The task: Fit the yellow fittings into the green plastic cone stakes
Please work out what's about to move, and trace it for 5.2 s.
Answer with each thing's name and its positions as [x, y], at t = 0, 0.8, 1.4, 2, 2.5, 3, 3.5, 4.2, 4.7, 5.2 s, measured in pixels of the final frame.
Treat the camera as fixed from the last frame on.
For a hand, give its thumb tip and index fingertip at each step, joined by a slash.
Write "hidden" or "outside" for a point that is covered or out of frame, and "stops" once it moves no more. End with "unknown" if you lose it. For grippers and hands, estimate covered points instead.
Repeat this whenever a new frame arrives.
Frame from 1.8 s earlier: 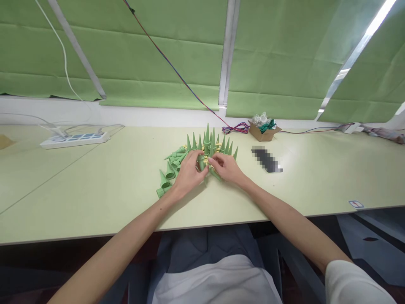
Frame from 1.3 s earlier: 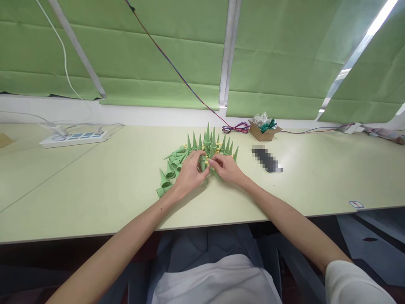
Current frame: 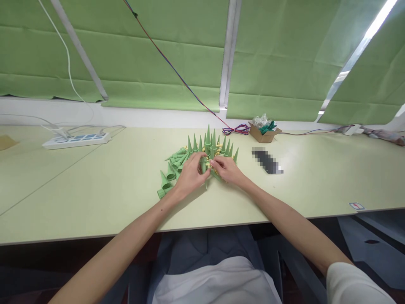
green plastic cone stake: [203, 165] [203, 165] [205, 166] [204, 165] [205, 161] [209, 159] [211, 158] [215, 159] [213, 157] [212, 154]
left hand: [209, 168]/[209, 158] [209, 168]/[208, 158] [210, 169]/[211, 160] [210, 167]/[211, 159] [208, 161]/[206, 156] [201, 156]/[201, 155] [210, 164]/[205, 156] [209, 164]/[209, 166] [214, 170]/[210, 171] [211, 172]/[213, 174]
right hand: [211, 161]/[218, 170] [210, 164]/[213, 168] [213, 158]/[221, 167] [212, 160]/[218, 168] [211, 159]/[215, 165] [209, 163]/[211, 162] [218, 151]/[220, 157] [216, 155]/[216, 158] [214, 155]/[217, 158] [224, 145]/[223, 147]

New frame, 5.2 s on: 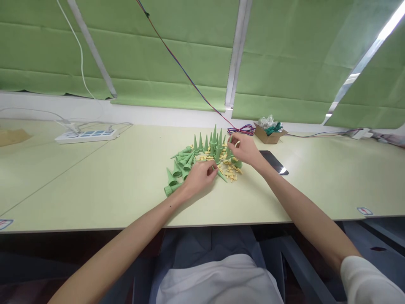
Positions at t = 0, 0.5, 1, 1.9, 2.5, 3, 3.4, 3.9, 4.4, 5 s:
left hand: [216, 170]/[218, 173] [216, 171]/[218, 175] [217, 172]/[218, 176] [218, 172]/[218, 177] [218, 173]/[218, 178] [218, 173]/[218, 178] [218, 173]/[218, 178] [218, 172]/[218, 178] [206, 161]/[207, 157] [205, 168]/[206, 164]
right hand: [230, 144]/[229, 147] [231, 148]/[227, 150] [231, 149]/[228, 152] [233, 146]/[230, 150] [232, 148]/[230, 152] [231, 146]/[229, 142] [229, 162]/[228, 166] [224, 166]/[227, 169] [226, 166]/[228, 168] [220, 164]/[224, 165]

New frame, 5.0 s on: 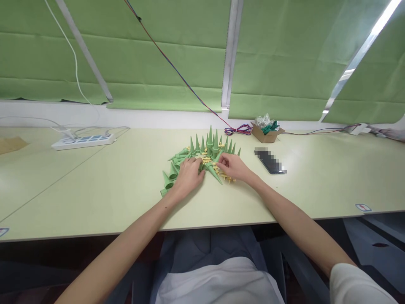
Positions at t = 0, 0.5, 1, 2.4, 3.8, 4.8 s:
green plastic cone stake: hidden hidden hidden hidden [208, 179] [206, 169]
left hand: [203, 170]/[203, 165] [203, 169]/[204, 167] [207, 168]/[209, 169] [211, 165]/[211, 172] [209, 170]/[204, 181] [204, 163]/[205, 160]
right hand: [217, 165]/[222, 166] [211, 166]/[216, 169] [212, 166]/[216, 168] [212, 164]/[214, 165] [216, 158]/[217, 160] [216, 159]/[215, 159]

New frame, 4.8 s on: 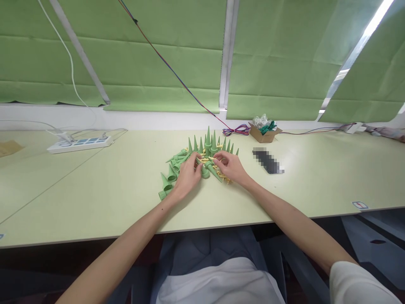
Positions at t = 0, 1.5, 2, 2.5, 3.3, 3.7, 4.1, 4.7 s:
green plastic cone stake: [204, 170] [203, 167] [207, 168] [206, 166] [207, 166] [210, 163] [215, 156] [211, 159]
small yellow fitting: [211, 159] [212, 162] [211, 162] [211, 163] [213, 164] [215, 158] [219, 156] [214, 159]
left hand: [202, 164]/[203, 161] [203, 163]/[204, 163] [206, 162]/[206, 164] [206, 161]/[206, 163] [209, 166]/[208, 166] [212, 166]/[210, 166] [212, 161]/[219, 160] [212, 163]/[214, 163]
right hand: [214, 160]/[214, 160] [213, 162]/[213, 165] [213, 163]/[213, 167] [213, 164]/[214, 168] [214, 162]/[218, 168] [214, 156]/[219, 164] [219, 151]/[225, 163] [215, 156]/[222, 165]

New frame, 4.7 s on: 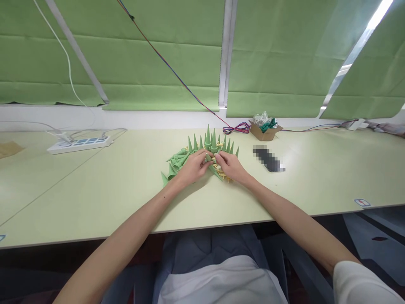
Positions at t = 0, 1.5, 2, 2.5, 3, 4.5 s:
left hand: [212, 161]/[214, 162] [217, 161]/[210, 169] [212, 160]/[209, 161] [210, 149]/[208, 166] [214, 156]/[212, 161] [216, 159]/[209, 168]

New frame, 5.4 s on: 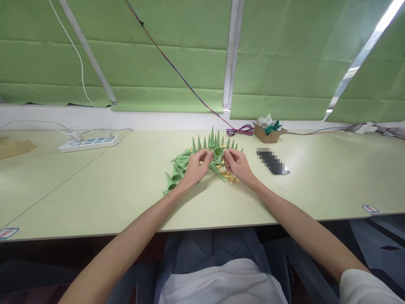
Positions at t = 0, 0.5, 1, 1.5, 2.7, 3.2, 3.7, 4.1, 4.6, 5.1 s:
left hand: [215, 152]/[212, 161] [215, 151]/[212, 168] [221, 161]/[215, 167] [219, 163]/[219, 161] [222, 164]/[216, 165] [218, 160]/[216, 159] [215, 151]/[214, 164] [217, 157]/[215, 164] [220, 162]/[217, 165] [219, 163]/[219, 166]
right hand: [224, 150]/[224, 160] [223, 155]/[225, 163] [222, 153]/[230, 165] [222, 152]/[228, 164] [221, 153]/[230, 166] [222, 152]/[226, 162] [222, 154]/[224, 163] [222, 155]/[226, 165] [221, 156]/[229, 166] [221, 156]/[229, 168]

